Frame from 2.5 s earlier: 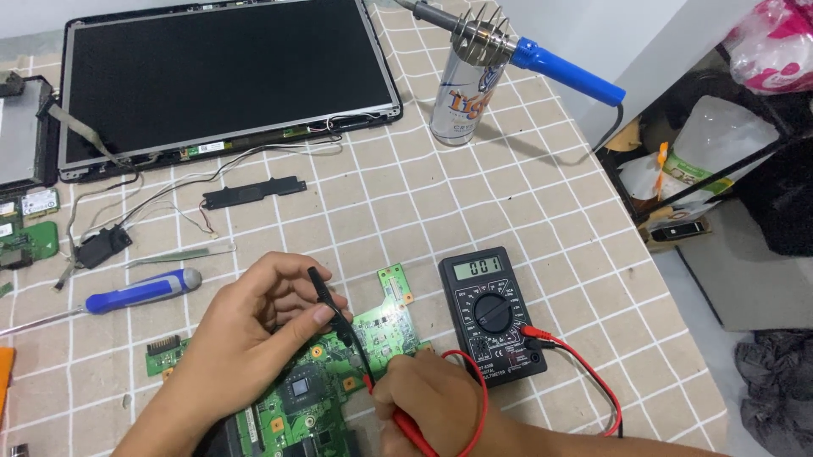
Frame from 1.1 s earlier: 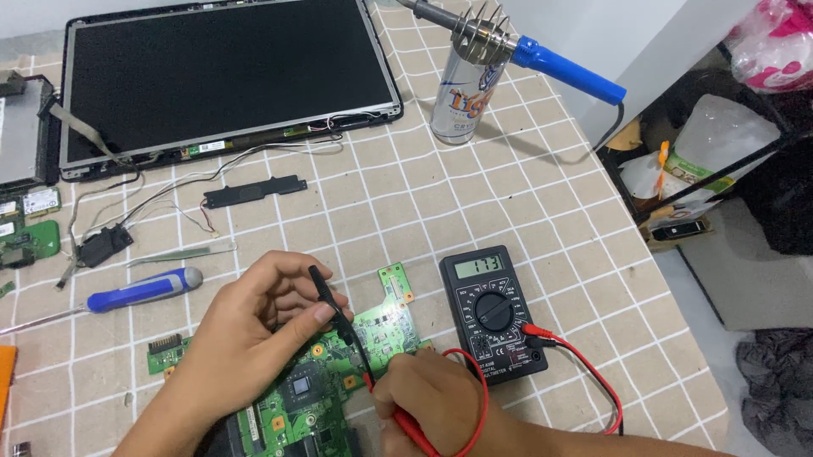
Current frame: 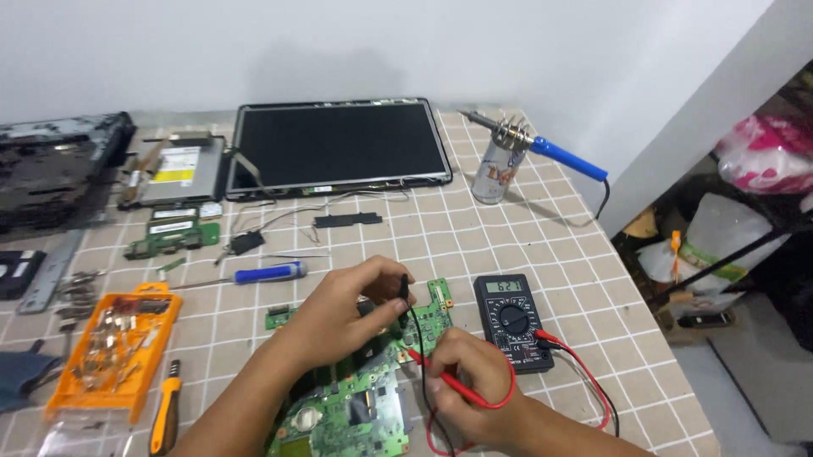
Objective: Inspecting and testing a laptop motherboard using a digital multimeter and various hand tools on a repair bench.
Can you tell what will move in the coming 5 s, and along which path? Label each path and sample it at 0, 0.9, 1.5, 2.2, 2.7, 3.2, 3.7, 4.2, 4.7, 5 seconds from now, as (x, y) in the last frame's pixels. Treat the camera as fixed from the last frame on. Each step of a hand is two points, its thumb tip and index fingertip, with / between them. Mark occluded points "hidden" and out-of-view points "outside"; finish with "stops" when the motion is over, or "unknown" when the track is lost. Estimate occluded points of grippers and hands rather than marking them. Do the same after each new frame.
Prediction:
red multimeter probe: (447, 378) (416, 335) (411, 321) (392, 351) (392, 348) (391, 347) (391, 346) (392, 346) (390, 337) (389, 337)
black multimeter probe: (404, 302) (313, 339) (307, 354) (314, 354) (316, 353) (313, 354) (315, 356) (315, 348) stops
left hand: (403, 305)/(411, 286) (321, 341)/(310, 325) (323, 355)/(310, 341) (325, 352)/(318, 337) (329, 359)/(320, 339) (323, 361)/(311, 339) (322, 361)/(311, 339) (323, 354)/(314, 332) (326, 342)/(316, 322) (323, 345)/(313, 323)
right hand: (430, 375)/(435, 377) (393, 354)/(399, 331) (395, 340)/(399, 329) (368, 370)/(374, 362) (368, 367)/(373, 362) (369, 364)/(374, 356) (371, 364)/(376, 356) (369, 366)/(376, 357) (368, 359)/(375, 352) (367, 363)/(370, 348)

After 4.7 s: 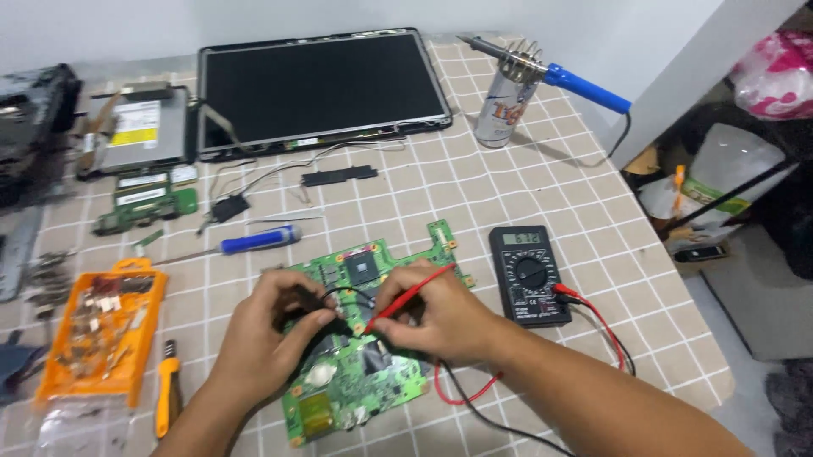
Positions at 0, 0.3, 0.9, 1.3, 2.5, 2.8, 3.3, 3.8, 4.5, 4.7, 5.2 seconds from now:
red multimeter probe: (399, 302) (398, 302) (405, 301) (404, 302) (402, 301) (405, 302) (400, 304) (400, 304) (402, 341) stops
black multimeter probe: (320, 314) (322, 316) (320, 311) (318, 310) (316, 312) (324, 312) (315, 319) (311, 331) (322, 351) stops
left hand: (329, 312)/(316, 291) (327, 316)/(313, 292) (324, 315)/(310, 291) (319, 312)/(303, 291) (319, 315)/(304, 293) (329, 316)/(317, 296) (328, 320)/(315, 295) (323, 324)/(309, 300) (332, 360)/(325, 334) stops
right hand: (377, 327)/(384, 319) (377, 331)/(379, 315) (381, 328)/(392, 318) (385, 328)/(394, 314) (383, 326)/(392, 315) (378, 326)/(387, 316) (379, 332)/(383, 315) (381, 322)/(382, 307) (373, 368)/(381, 357) (376, 366)/(382, 357) (378, 364)/(384, 356)

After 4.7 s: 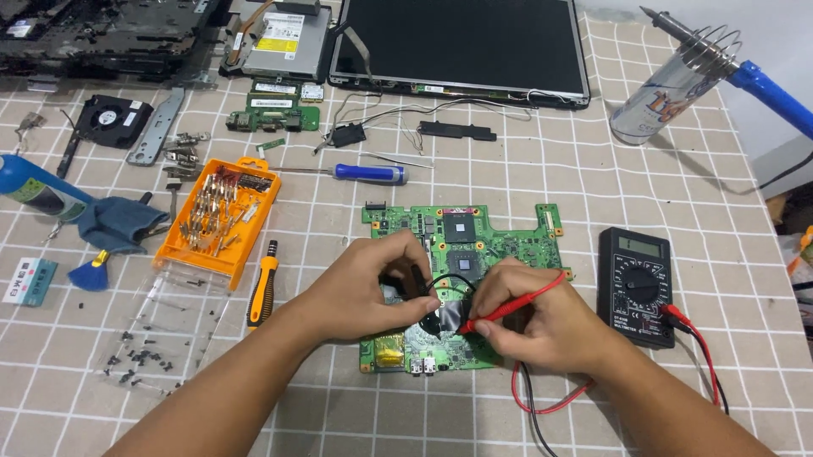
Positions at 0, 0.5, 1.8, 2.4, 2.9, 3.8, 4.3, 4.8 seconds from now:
black multimeter probe: (423, 293) (426, 293) (428, 301) (424, 302) (429, 307) stops
left hand: (429, 304)/(431, 277) (434, 307)/(432, 278) (445, 311)/(430, 291) (430, 309)/(413, 289) (437, 318)/(421, 297) stops
right hand: (471, 326)/(478, 320) (471, 325)/(479, 320) (477, 328)/(500, 325) (483, 330)/(513, 325) stops

